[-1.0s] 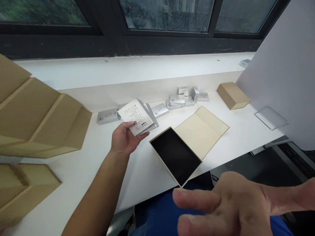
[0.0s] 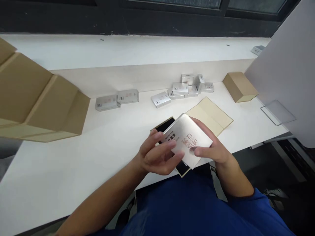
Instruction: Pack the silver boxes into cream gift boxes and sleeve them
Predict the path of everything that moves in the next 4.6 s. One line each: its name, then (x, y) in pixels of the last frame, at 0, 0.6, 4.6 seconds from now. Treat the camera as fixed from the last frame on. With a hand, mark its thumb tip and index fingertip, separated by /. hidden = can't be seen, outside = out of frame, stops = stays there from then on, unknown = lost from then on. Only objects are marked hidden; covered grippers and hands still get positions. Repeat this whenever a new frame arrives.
stack of flat silver packets: (188, 140) (179, 147) (184, 153)
left hand: (177, 149)/(163, 140) (177, 164)/(177, 132) (158, 107)/(138, 91)
right hand: (192, 150)/(183, 117) (177, 157)/(188, 127) (242, 113)/(237, 111)

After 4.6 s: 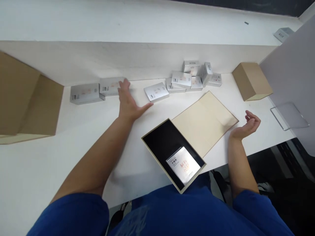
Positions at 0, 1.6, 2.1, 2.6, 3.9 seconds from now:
small silver box: (157, 92) (163, 92) (140, 90) (130, 153) (157, 160)
small silver box: (181, 79) (159, 85) (125, 84) (142, 132) (166, 148)
left hand: (154, 103)/(128, 79) (166, 98)/(152, 77) (146, 94)/(108, 59) (141, 136)/(140, 120) (169, 134)/(164, 133)
right hand: (255, 119)/(249, 115) (247, 115)/(246, 116) (243, 115)/(248, 115) (245, 116)/(256, 116) (244, 117)/(254, 114)

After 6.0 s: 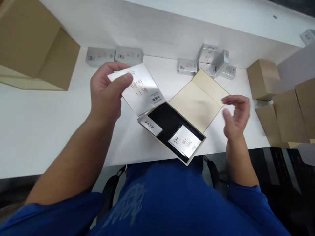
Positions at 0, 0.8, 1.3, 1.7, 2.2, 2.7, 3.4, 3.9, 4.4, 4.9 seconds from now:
small silver box: (150, 125) (159, 111) (122, 102) (126, 101) (144, 115) (133, 142) (153, 123) (166, 130) (161, 127) (161, 127)
small silver box: (139, 88) (104, 97) (105, 111) (108, 105) (111, 126) (106, 147) (138, 128) (159, 133) (155, 131) (155, 132)
left hand: (132, 75)/(127, 73) (80, 82)/(80, 89) (53, 79)/(128, 93) (49, 91)/(113, 87) (121, 77)/(144, 104) unknown
right hand: (219, 112)/(224, 103) (152, 128)/(160, 71) (91, 117)/(121, 50) (111, 120)/(128, 61) (140, 133)/(83, 155) (154, 144)/(72, 143) (155, 146)/(121, 103) (175, 134)/(147, 120) (163, 141)/(142, 115) (170, 143)/(139, 111)

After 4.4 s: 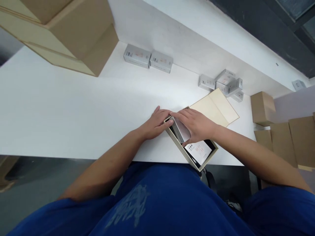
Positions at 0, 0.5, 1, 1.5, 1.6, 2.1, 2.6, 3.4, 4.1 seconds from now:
cream gift box with hinged lid: (194, 136) (194, 136) (194, 136) (200, 135) (197, 135) (200, 133) (202, 135) (200, 140) (197, 146)
left hand: (174, 121)/(175, 119) (176, 124)/(176, 117) (188, 144)/(191, 120) (185, 142)/(189, 123) (185, 141)/(189, 123) (185, 135)/(188, 125) (187, 135)/(188, 129) (128, 109)/(148, 98) (171, 139)/(171, 117)
right hand: (181, 143)/(169, 116) (188, 147)/(170, 112) (223, 113)/(229, 99) unknown

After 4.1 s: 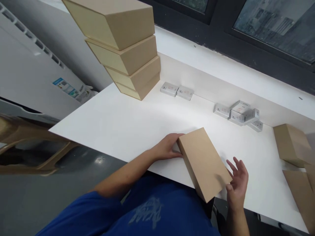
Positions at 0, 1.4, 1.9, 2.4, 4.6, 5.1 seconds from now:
cream gift box with hinged lid: (204, 163) (180, 122) (186, 131) (197, 138) (196, 132) (194, 133)
stack of flat silver packets: (212, 173) (212, 173) (212, 173) (212, 173) (212, 173) (199, 145)
small silver box: hidden hidden hidden hidden (187, 135) (177, 131)
right hand: (223, 187)/(239, 161) (197, 150)/(210, 102) (215, 143)/(204, 120) (204, 140)/(203, 124) (214, 124)/(209, 126) (216, 123)/(212, 131)

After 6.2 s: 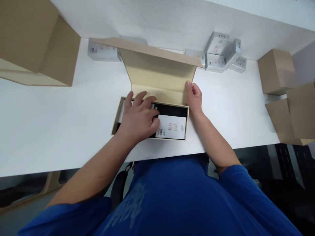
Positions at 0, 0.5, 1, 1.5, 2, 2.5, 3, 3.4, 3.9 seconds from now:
cream gift box with hinged lid: (154, 108) (154, 109) (153, 110) (153, 112) (152, 111) (155, 115) (156, 116) (153, 114) (152, 124)
small silver box: (133, 113) (132, 112) (131, 113) (136, 119) (139, 128) (140, 124) (141, 129) (132, 126) hidden
left hand: (154, 117)/(156, 119) (154, 119)/(160, 114) (152, 120)/(158, 113) (142, 130)/(152, 115) (133, 132)/(151, 116) (144, 134)/(143, 113) (155, 129)/(147, 122) (129, 110)/(128, 102) (49, 101)/(104, 93)
right hand: (187, 79)/(189, 94) (189, 79)/(191, 94) (189, 80)/(188, 93) (186, 81)/(187, 94) (185, 81)/(187, 95) (184, 82)/(186, 94) (184, 81)/(181, 91) (184, 84)/(182, 91) (208, 134)/(181, 105)

